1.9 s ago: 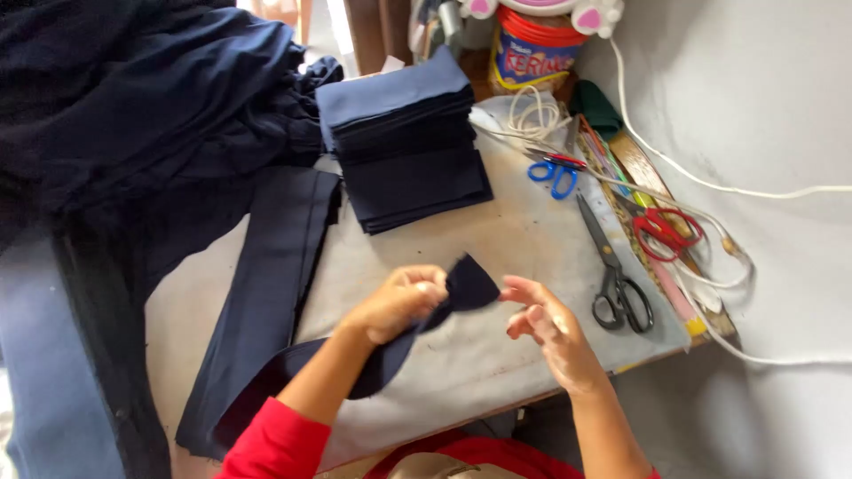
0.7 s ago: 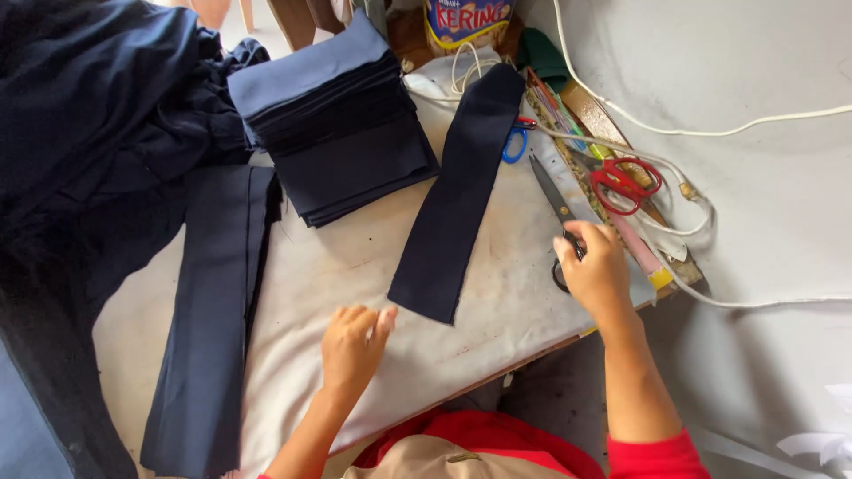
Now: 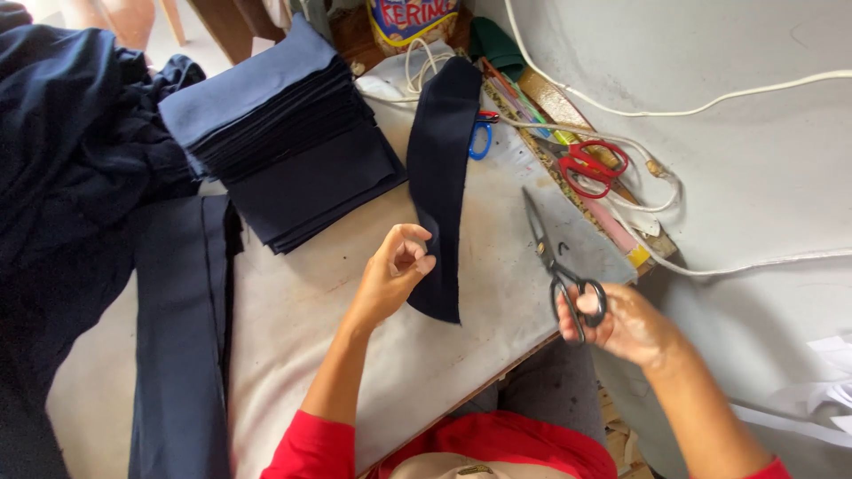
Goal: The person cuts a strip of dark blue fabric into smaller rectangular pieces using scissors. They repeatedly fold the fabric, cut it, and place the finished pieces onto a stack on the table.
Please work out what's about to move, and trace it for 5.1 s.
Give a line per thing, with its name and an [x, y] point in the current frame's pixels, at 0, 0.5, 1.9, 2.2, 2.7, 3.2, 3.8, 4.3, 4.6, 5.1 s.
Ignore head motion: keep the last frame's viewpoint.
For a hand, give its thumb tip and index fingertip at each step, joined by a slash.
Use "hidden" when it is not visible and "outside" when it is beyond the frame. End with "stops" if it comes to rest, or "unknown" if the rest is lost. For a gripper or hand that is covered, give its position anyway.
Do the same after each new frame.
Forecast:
dark blue fabric strip: [438, 193] [440, 196] [429, 205] [432, 205] [433, 202] [435, 203] [449, 218] [450, 214] [461, 220] [456, 222]
large black tailor scissors: [550, 259] [537, 315] [487, 353] [487, 351] [491, 349] [492, 353] [495, 340] [493, 344] [496, 336] [490, 331]
left hand: [432, 260]/[425, 238] [424, 285]/[447, 286] [437, 281]/[442, 240] [443, 283]/[447, 243] [442, 279]/[444, 239] [443, 283]/[442, 232] [458, 296]/[454, 236] [448, 281]/[448, 242] [461, 299]/[459, 238] [457, 294]/[450, 234]
right hand: [575, 302]/[564, 299] [545, 375]/[542, 374] [493, 412]/[480, 398] [493, 409]/[480, 397] [489, 401]/[489, 411] [485, 399]/[493, 421] [492, 381]/[489, 398] [484, 389]/[492, 411] [497, 381]/[479, 382] [481, 363]/[484, 393]

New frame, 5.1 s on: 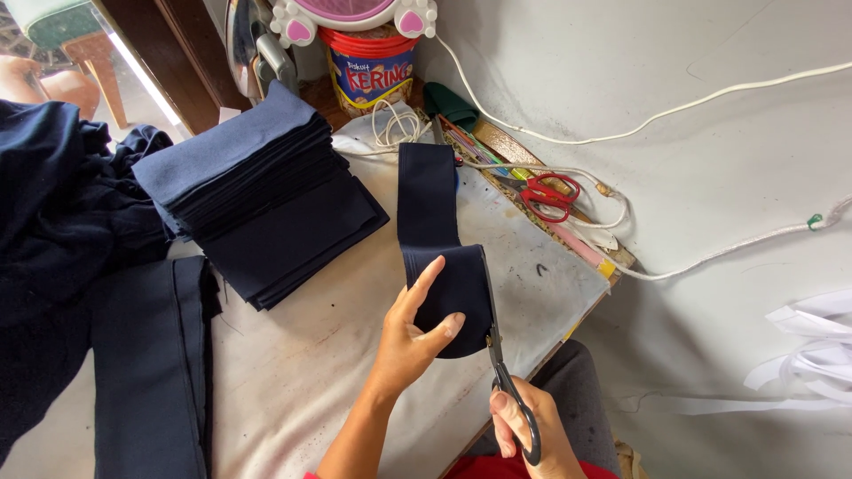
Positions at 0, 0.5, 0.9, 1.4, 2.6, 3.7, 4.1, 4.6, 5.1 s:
dark blue fabric strip: [442, 251] [437, 249] [447, 262] [448, 263] [451, 279] [458, 282] [458, 282] [459, 295] [460, 297]
left hand: [457, 317]/[441, 260] [445, 319]/[438, 260] [451, 330]/[447, 261] [451, 329]/[444, 261] [443, 335]/[440, 262] [455, 339]/[451, 267] stops
right hand: [489, 386]/[496, 420] [499, 392]/[482, 408] [502, 387]/[486, 407] [488, 390]/[493, 418] [485, 392]/[500, 425] [494, 391]/[496, 418] [486, 392]/[492, 418] [501, 396]/[485, 414] [492, 398]/[502, 426]

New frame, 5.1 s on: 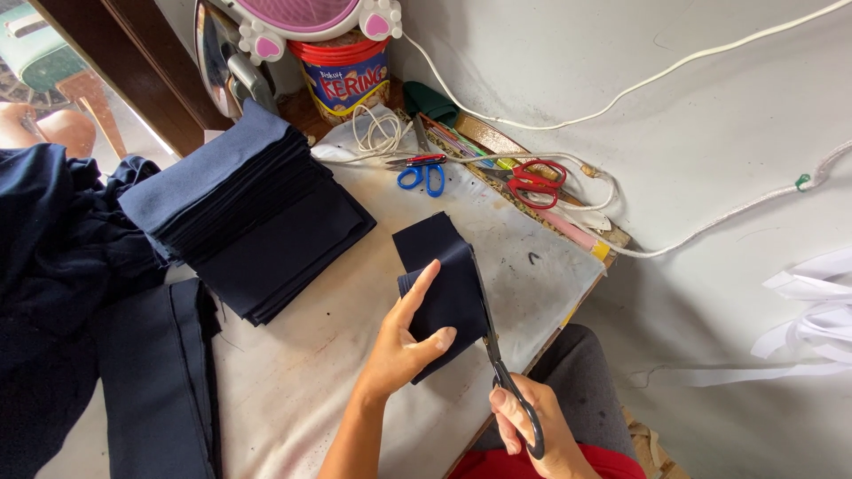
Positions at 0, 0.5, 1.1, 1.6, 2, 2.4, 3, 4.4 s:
dark blue fabric strip: [447, 293] [439, 296] [450, 310] [450, 311] [448, 313] [455, 320] [455, 323] [446, 325]
left hand: [445, 332]/[438, 265] [429, 307]/[428, 271] [449, 332]/[436, 263] [449, 332]/[435, 262] [437, 321]/[425, 262] [447, 333]/[434, 261] [444, 326]/[430, 262] [430, 304]/[424, 270]

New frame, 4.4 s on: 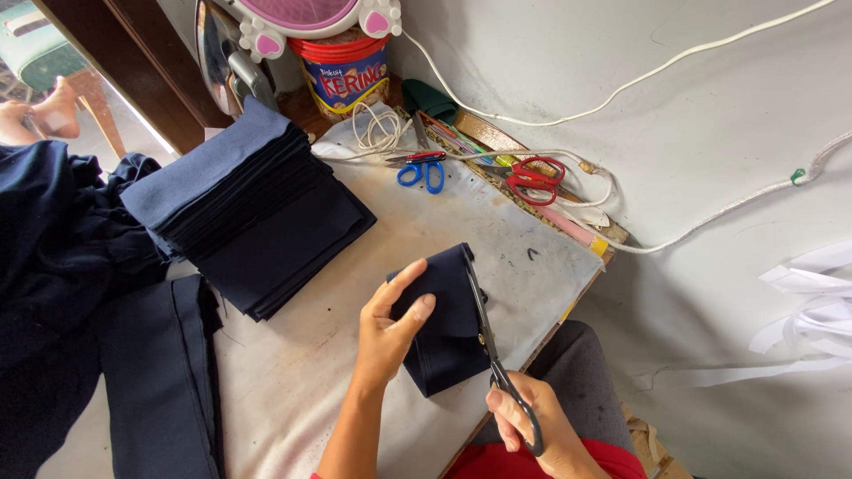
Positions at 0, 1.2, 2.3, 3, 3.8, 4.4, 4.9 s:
dark blue fabric strip: [446, 319] [446, 318] [451, 311] [462, 316] [459, 317] [439, 314] [386, 295]
large black tailor scissors: [489, 346] [490, 345] [496, 347] [512, 338] [506, 326] [478, 236] [462, 233]
left hand: [429, 299]/[424, 265] [433, 302]/[418, 257] [448, 325]/[431, 256] [454, 339]/[453, 267] [452, 337]/[451, 267] [426, 316]/[409, 253] [370, 289]/[323, 239]
right hand: [483, 393]/[503, 414] [486, 394]/[501, 417] [489, 388]/[500, 413] [508, 383]/[499, 400] [495, 360]/[505, 391] [493, 282]/[498, 267] [464, 362]/[467, 350]

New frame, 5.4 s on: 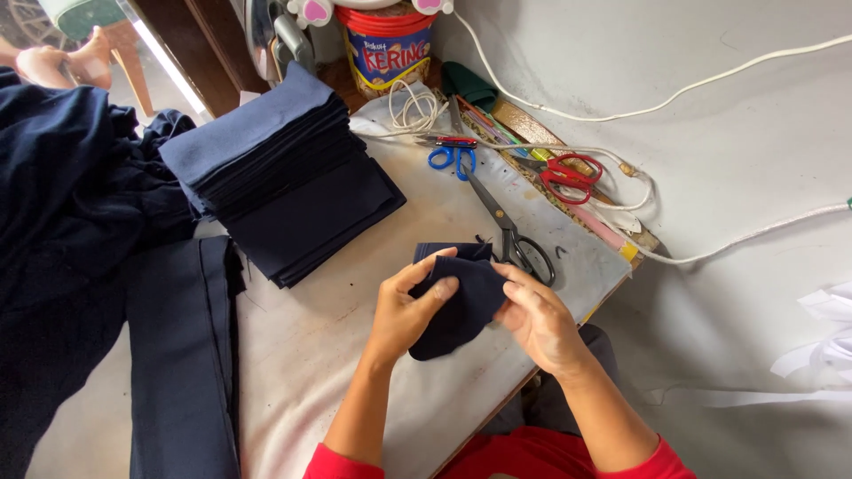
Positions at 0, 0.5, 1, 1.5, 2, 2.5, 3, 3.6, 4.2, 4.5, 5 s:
dark blue fabric strip: [455, 301] [433, 283] [440, 282] [455, 278] [479, 255] [442, 197] [445, 202] [428, 205] [436, 210] [435, 214] [434, 216]
thin dark blue fabric offcut: [505, 303] [516, 324] [537, 419] hidden hidden hidden hidden hidden hidden hidden hidden
left hand: [460, 283]/[451, 250] [417, 256]/[413, 234] [424, 258]/[430, 242] [430, 244]/[447, 221] [471, 228]/[478, 195] [444, 218]/[442, 188] [433, 205]/[445, 188] [411, 202]/[406, 163] [427, 212]/[411, 167] [417, 217]/[415, 180] [417, 216]/[423, 189]
right hand: [503, 282]/[483, 262] [523, 306]/[517, 324] [467, 320]/[447, 326] [474, 253]/[467, 247] [486, 217]/[484, 213] [470, 193]/[471, 203] [456, 200]/[460, 200] [444, 190]/[449, 193] [438, 196]/[448, 201] [458, 207]/[468, 209] [458, 202]/[466, 205]

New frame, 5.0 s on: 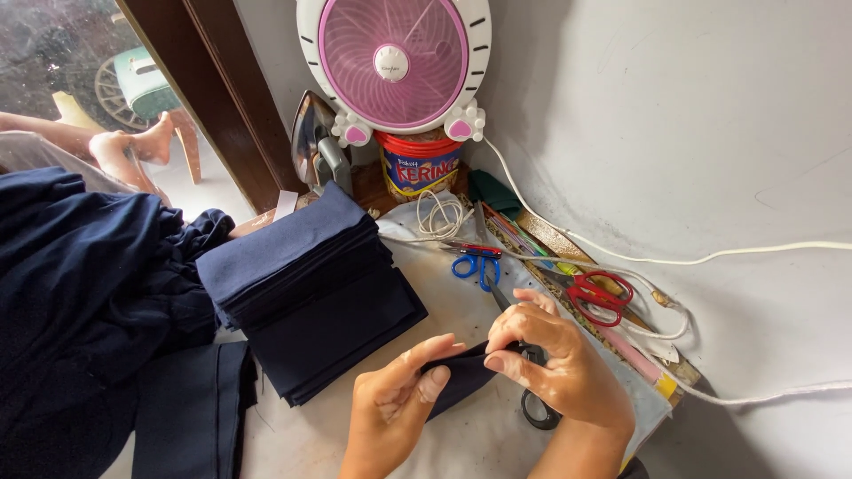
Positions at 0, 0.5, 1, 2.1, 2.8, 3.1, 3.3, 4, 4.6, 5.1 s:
dark blue fabric strip: [462, 373] [481, 376] [486, 355] [477, 416] [484, 424] [484, 421] [480, 416] [474, 418] [476, 418] [466, 421]
large black tailor scissors: [528, 357] [528, 357] [528, 357] [528, 357] [542, 348] [547, 377] [550, 390] [540, 399] [546, 410] [540, 342]
left hand: [445, 373]/[452, 341] [466, 386]/[466, 372] [415, 355]/[407, 329] [520, 412]/[509, 394] [523, 386]/[525, 374] [516, 372]/[521, 371] [506, 362]/[511, 364] [499, 364]/[501, 364] [505, 369]/[509, 369] [510, 373]/[515, 362]
right hand: [487, 359]/[496, 362] [480, 396]/[473, 349] [540, 371]/[556, 372] [529, 408]/[534, 415] [545, 404]/[569, 399] [562, 423]/[553, 420] [547, 436]/[575, 460] outside/[566, 447] outside/[573, 476] [561, 395]/[569, 365]

